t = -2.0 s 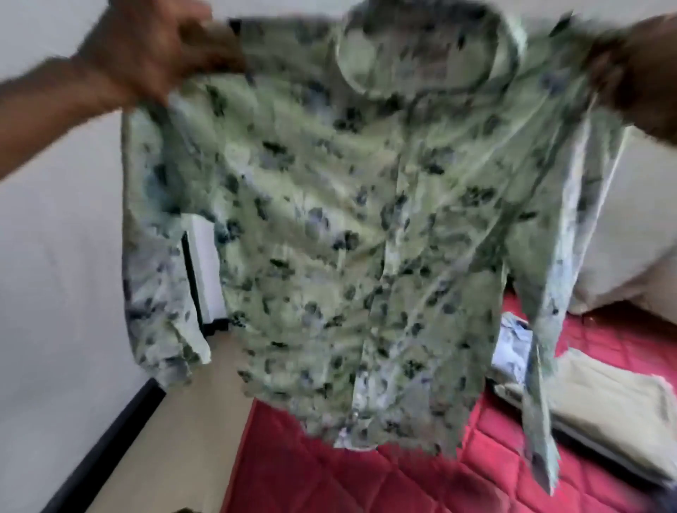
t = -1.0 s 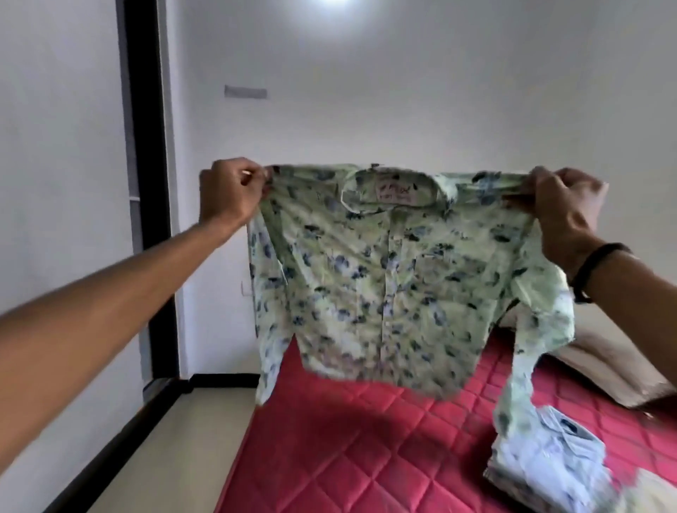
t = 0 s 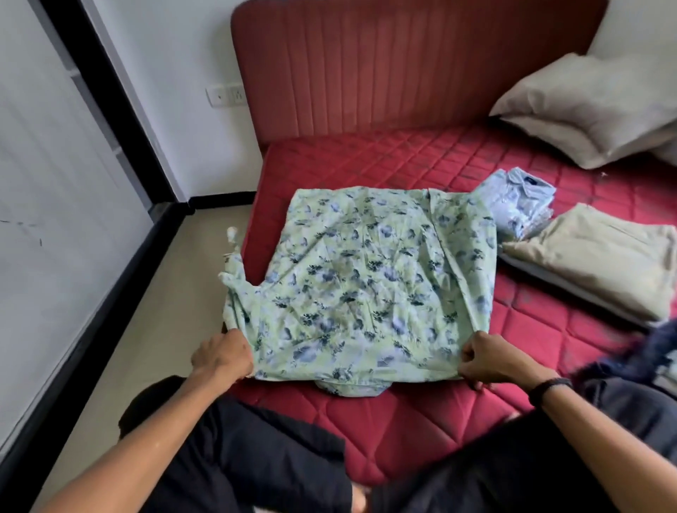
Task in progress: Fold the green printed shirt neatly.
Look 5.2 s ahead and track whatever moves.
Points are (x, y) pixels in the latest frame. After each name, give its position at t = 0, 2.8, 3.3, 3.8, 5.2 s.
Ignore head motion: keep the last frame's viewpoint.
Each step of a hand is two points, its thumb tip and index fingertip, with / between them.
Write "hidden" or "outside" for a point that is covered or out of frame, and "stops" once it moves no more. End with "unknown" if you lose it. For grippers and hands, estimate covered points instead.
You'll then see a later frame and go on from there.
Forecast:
green floral printed shirt: (365, 286) (350, 277) (352, 271) (329, 277) (327, 283)
left hand: (242, 360)/(245, 360) (341, 202)/(334, 201) (445, 226)/(422, 223) (303, 159)/(302, 171) (348, 330)/(333, 283)

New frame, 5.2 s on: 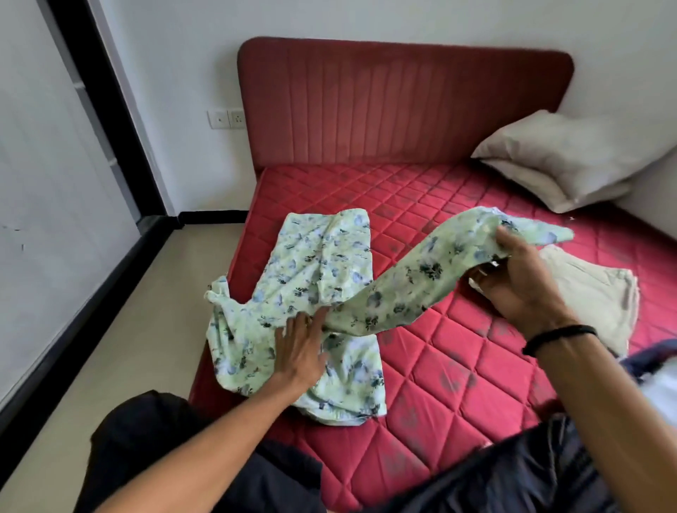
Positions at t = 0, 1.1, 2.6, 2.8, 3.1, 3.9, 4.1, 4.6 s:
green floral printed shirt: (315, 307) (325, 310) (322, 314) (323, 314) (313, 306) (305, 302) (307, 306) (304, 298)
left hand: (332, 354)/(320, 307) (295, 384)/(305, 366) (285, 372)/(290, 362) (286, 381)/(302, 366) (337, 369)/(327, 344) (327, 337)/(322, 346) (324, 371)/(306, 378) (307, 329)/(295, 358)
right hand: (491, 227)/(479, 223) (566, 334)/(528, 353) (559, 326)/(578, 353) (576, 313)/(595, 343) (486, 227)/(481, 240) (350, 204)/(362, 210) (355, 243)/(366, 236) (355, 283)/(355, 283)

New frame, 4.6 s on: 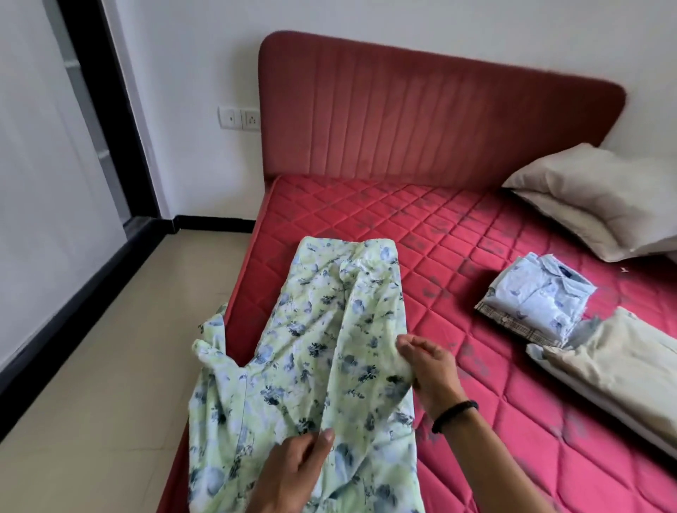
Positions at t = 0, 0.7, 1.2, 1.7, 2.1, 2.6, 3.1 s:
green floral printed shirt: (328, 370) (324, 357) (322, 389) (328, 386) (326, 407) (365, 460) (359, 437)
left hand: (335, 428)/(314, 470) (291, 418)/(286, 460) (319, 425)/(307, 452) (303, 409)/(296, 425) (235, 464)/(187, 438) outside (183, 421)/(193, 440)
right hand: (395, 351)/(395, 351) (349, 270)/(366, 273) (338, 281)/(344, 278) (396, 404)/(399, 407) (394, 463)/(426, 468) outside outside/(228, 493)

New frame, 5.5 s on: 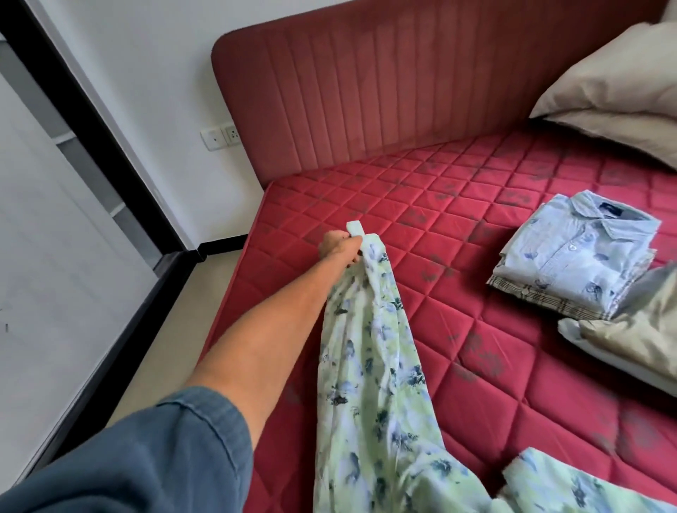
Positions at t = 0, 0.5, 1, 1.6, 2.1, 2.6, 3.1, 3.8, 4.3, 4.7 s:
green floral printed shirt: hidden (389, 510) outside (394, 506) (384, 467) outside outside hidden hidden (369, 457)

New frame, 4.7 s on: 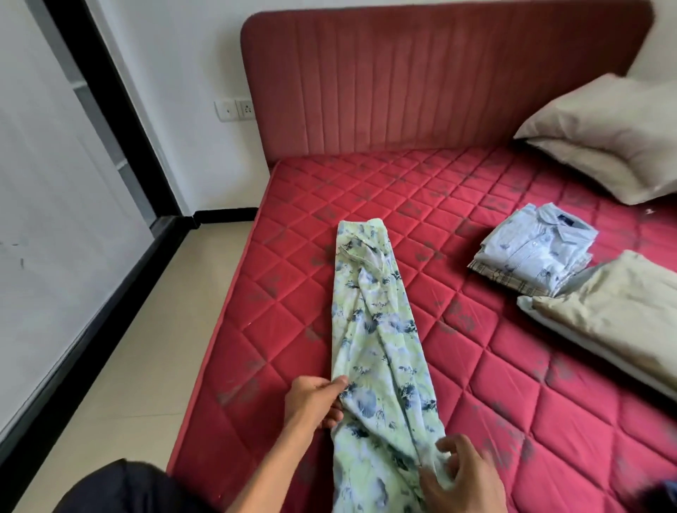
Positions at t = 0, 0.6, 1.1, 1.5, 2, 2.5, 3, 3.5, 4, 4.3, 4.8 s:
green floral printed shirt: (379, 370) (365, 421) (376, 354) (374, 353) (370, 348) (370, 348) (371, 351) (374, 357) (370, 355) (371, 354) (372, 360)
left hand: (351, 376)/(341, 394) outside (342, 330)/(341, 323) (333, 283)/(326, 279) (352, 287)/(344, 269) (316, 221)/(326, 219) (326, 267)/(328, 270) (353, 256)/(338, 256) (315, 241)/(314, 245) (353, 271)/(351, 269) (357, 255)/(336, 263)
right hand: (415, 483)/(434, 466) outside (385, 269)/(399, 276) (365, 251)/(370, 257) (352, 259)/(359, 257) (360, 269)/(358, 262) (364, 276)/(370, 271) (369, 285)/(370, 282) (350, 282)/(361, 270) (365, 277)/(371, 274) (367, 269)/(382, 266)

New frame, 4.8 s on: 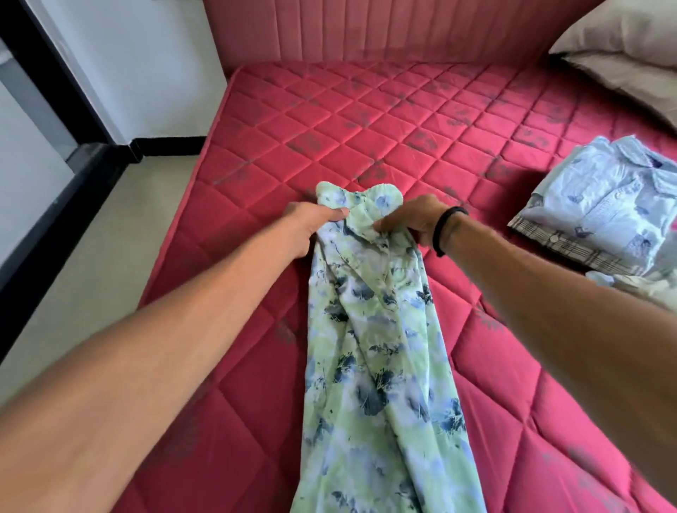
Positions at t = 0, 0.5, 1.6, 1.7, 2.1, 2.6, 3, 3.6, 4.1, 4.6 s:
green floral printed shirt: (376, 360) (385, 457) (389, 498) (390, 494) (385, 493) outside outside outside outside (383, 504)
left hand: (358, 207)/(323, 217) (330, 332)/(334, 315) (305, 334)/(301, 337) (340, 316)/(315, 348) (329, 327)/(323, 330) outside outside outside outside outside
right hand: (371, 228)/(391, 223) (410, 322)/(411, 307) (450, 446)/(422, 399) (447, 443)/(422, 397) (445, 446)/(422, 395) outside outside outside outside (435, 426)/(442, 441)

